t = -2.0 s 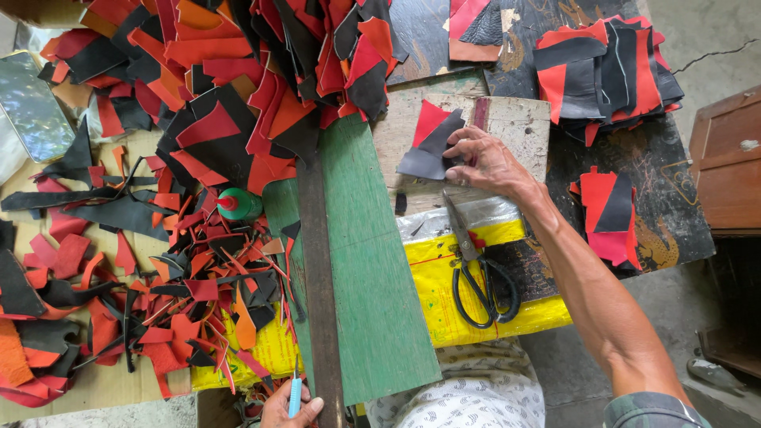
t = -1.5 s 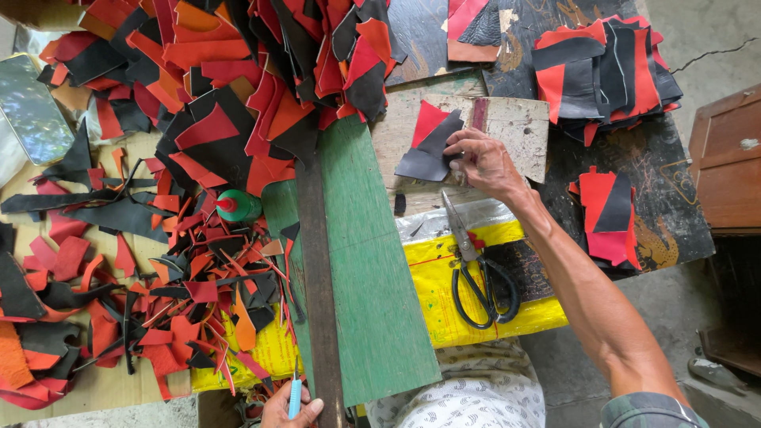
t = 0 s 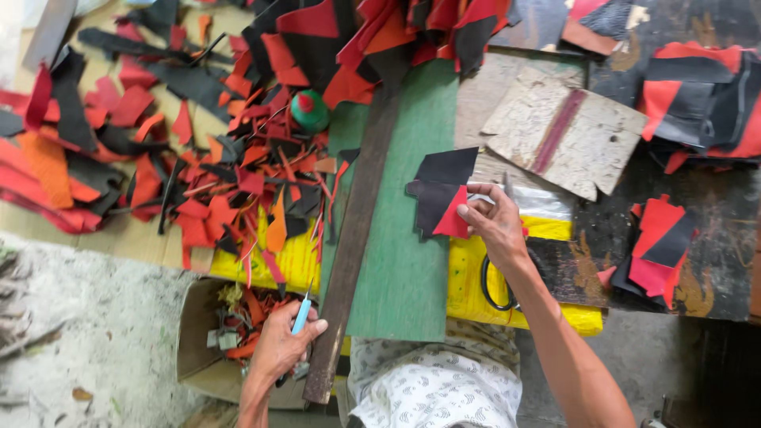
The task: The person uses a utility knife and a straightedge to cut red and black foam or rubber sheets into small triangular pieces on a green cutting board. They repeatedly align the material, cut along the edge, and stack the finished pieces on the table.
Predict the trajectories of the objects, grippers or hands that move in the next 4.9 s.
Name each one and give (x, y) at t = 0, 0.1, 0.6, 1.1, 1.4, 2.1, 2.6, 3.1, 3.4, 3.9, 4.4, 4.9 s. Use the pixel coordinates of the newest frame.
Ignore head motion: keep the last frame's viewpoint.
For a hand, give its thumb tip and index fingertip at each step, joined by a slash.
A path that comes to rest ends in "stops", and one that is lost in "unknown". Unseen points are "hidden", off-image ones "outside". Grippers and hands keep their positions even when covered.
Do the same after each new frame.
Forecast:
red and black patchwork piece: (442, 194) (428, 206) (399, 206) (398, 206) (400, 206) (395, 207) (385, 202) (382, 195) (379, 193) (383, 190) (360, 197) (360, 197)
long dark metal straightedge: (356, 232) (353, 244) (394, 235) (394, 236) (394, 236) (394, 236) (394, 235) (394, 235) (394, 235) stops
light blue utility knife: (302, 315) (300, 322) (356, 333) (355, 346) (356, 343) (355, 344) (356, 345) (356, 345) (355, 345) (355, 346) (293, 276) (288, 199)
left hand: (323, 323)/(314, 322) (322, 328)/(317, 327) (374, 328)/(372, 340) (372, 338)/(371, 351) (374, 338)/(370, 352) (374, 339)/(373, 349) (375, 338)/(371, 351) (374, 339)/(367, 358) (374, 340)/(369, 356) (374, 339)/(366, 359) (296, 283)/(303, 270) (315, 198)/(287, 194)
right hand: (459, 206)/(468, 186) (450, 215)/(458, 196) (416, 199)/(429, 179) (419, 203)/(427, 177) (419, 203)/(427, 178) (418, 205)/(427, 180) (422, 212)/(393, 170) (421, 215)/(395, 171) (420, 217)/(392, 172) (399, 224)/(395, 170) (395, 237)/(396, 170) (395, 236)/(396, 170)

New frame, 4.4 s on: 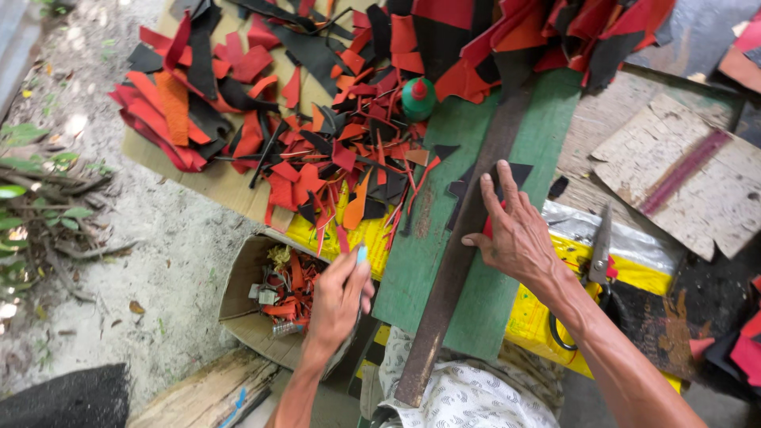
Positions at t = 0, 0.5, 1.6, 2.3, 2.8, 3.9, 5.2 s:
light blue utility knife: (361, 257) (372, 181) (296, 184) (296, 183) (301, 174) (360, 194) (367, 217)
green bottle with red cap: (417, 97) (417, 97) (417, 97) (417, 97) (417, 97) (417, 97) (420, 175)
bunch of small red and black offcuts: (353, 172) (351, 170) (296, 148) (286, 146) stops
left hand: (364, 265)/(371, 253) (398, 187)/(372, 176) (319, 185)/(302, 180) (309, 183)/(296, 169) (310, 185)/(305, 179) (355, 212)/(357, 198) (365, 208)/(374, 226)
right hand: (468, 244)/(487, 177) (468, 243)/(488, 176) (468, 240)/(487, 176) (468, 241)/(487, 176) (466, 241)/(486, 176) (456, 171)/(475, 124) (446, 173)/(409, 159)

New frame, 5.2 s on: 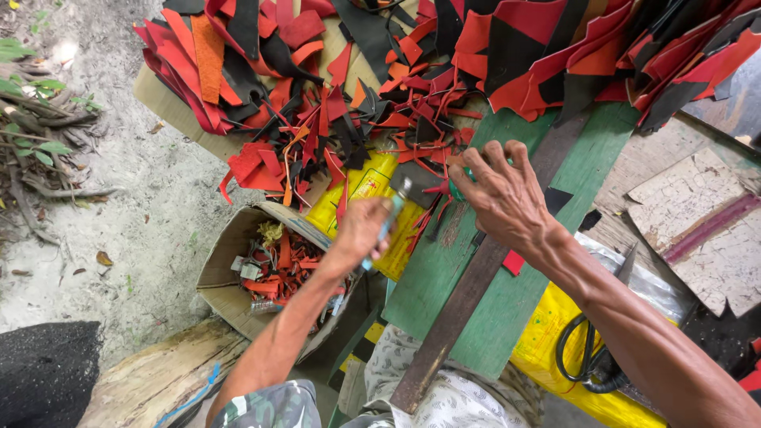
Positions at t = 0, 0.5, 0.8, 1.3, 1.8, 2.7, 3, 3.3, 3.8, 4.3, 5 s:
long dark metal straightedge: (492, 254) (492, 254) (492, 254) (492, 254) (492, 254) (492, 254) (492, 254) (492, 254) (492, 254) (492, 254) (478, 260)
light blue utility knife: (391, 214) (399, 228) (394, 200) (408, 197) (402, 197) (400, 214) (400, 225) (388, 221) (410, 215) (390, 279) (404, 352)
green bottle with red cap: (461, 183) (464, 182) (491, 142) (469, 108) (466, 109) (456, 110) stops
left hand: (391, 205)/(396, 224) (399, 208)/(398, 230) (392, 209)/(390, 201) (393, 223)/(396, 213) (390, 216)/(395, 200) (402, 214)/(400, 216) (403, 210)/(405, 233) (387, 210)/(392, 224) (403, 227)/(402, 214) (415, 285)/(392, 289) (425, 360)/(414, 362)
right hand: (487, 185)/(453, 165) (490, 190)/(456, 162) (476, 168)/(492, 125) (457, 127)/(472, 92) (462, 134)/(475, 94) (474, 149)/(490, 99) (495, 256)/(523, 194) (489, 262)/(523, 192) (486, 265)/(522, 196) (485, 264)/(524, 194) (489, 263)/(521, 202)

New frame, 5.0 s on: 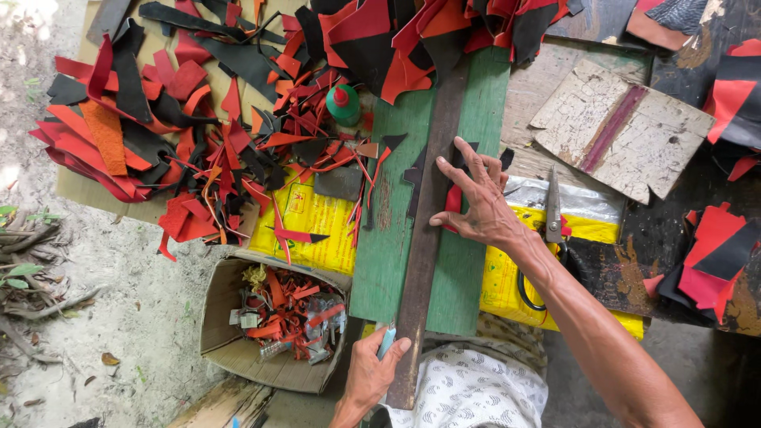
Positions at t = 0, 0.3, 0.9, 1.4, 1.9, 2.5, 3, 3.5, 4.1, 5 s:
long dark metal straightedge: (426, 232) (426, 233) (426, 231) (427, 224) (426, 221) (430, 211) stops
light blue utility knife: (386, 341) (385, 339) (384, 336) (385, 338) (383, 338) (414, 176) (420, 162) (421, 164) (414, 212) (406, 251)
left hand: (407, 341)/(401, 346) (407, 337)/(393, 355) (405, 333)/(399, 343) (405, 332)/(399, 343) (403, 333)/(391, 355) (416, 182)/(419, 172) (422, 164)/(426, 159) (423, 165)/(423, 170) (414, 218)/(415, 217) (405, 257)/(406, 257)
right hand: (433, 230)/(439, 165) (432, 229)/(437, 163) (431, 224)/(436, 160) (444, 242)/(437, 162) (429, 230)/(438, 156) stops

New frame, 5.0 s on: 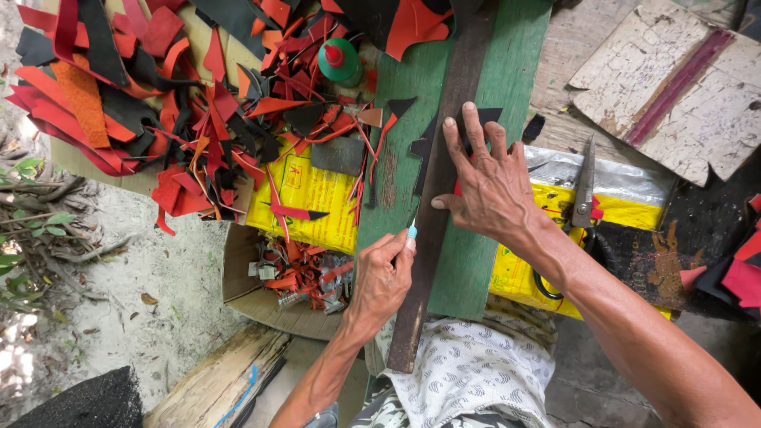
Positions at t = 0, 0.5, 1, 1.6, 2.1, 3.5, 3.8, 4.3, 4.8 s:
light blue utility knife: (411, 233) (411, 238) (429, 137) (432, 132) (432, 137) (414, 232) (412, 233) (404, 213) (431, 135)
left hand: (410, 240)/(411, 238) (410, 243)/(414, 240) (430, 145)/(433, 129) (430, 137)/(430, 124) (429, 142)/(431, 131) (409, 242)/(412, 221) (409, 243)/(411, 223) (402, 221)/(404, 202) (429, 143)/(432, 128)

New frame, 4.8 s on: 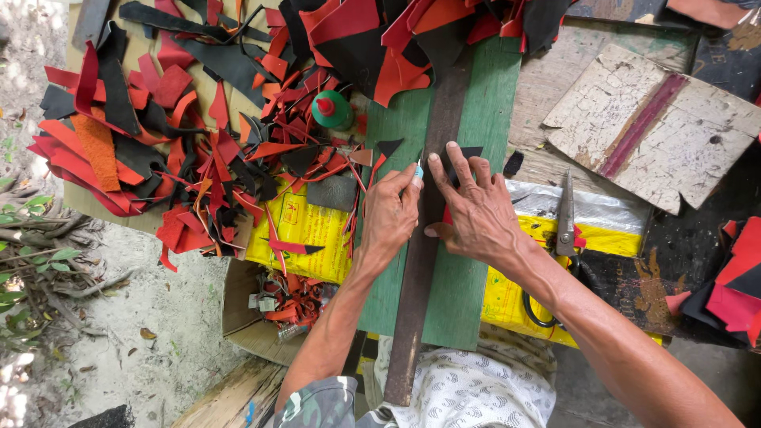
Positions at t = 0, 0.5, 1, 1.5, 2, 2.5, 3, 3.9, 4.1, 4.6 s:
light blue utility knife: (419, 172) (419, 171) (418, 183) (415, 207) (406, 265) (417, 181) (420, 172) (415, 202) (409, 233) (397, 259)
left hand: (417, 179)/(420, 166) (418, 177)/(418, 169) (416, 190)/(419, 180) (412, 215)/(414, 210) (403, 272)/(406, 254) (418, 187)/(417, 171) (420, 177)/(420, 164) (413, 212)/(416, 201) (409, 234)/(412, 221) (397, 267)/(398, 247)

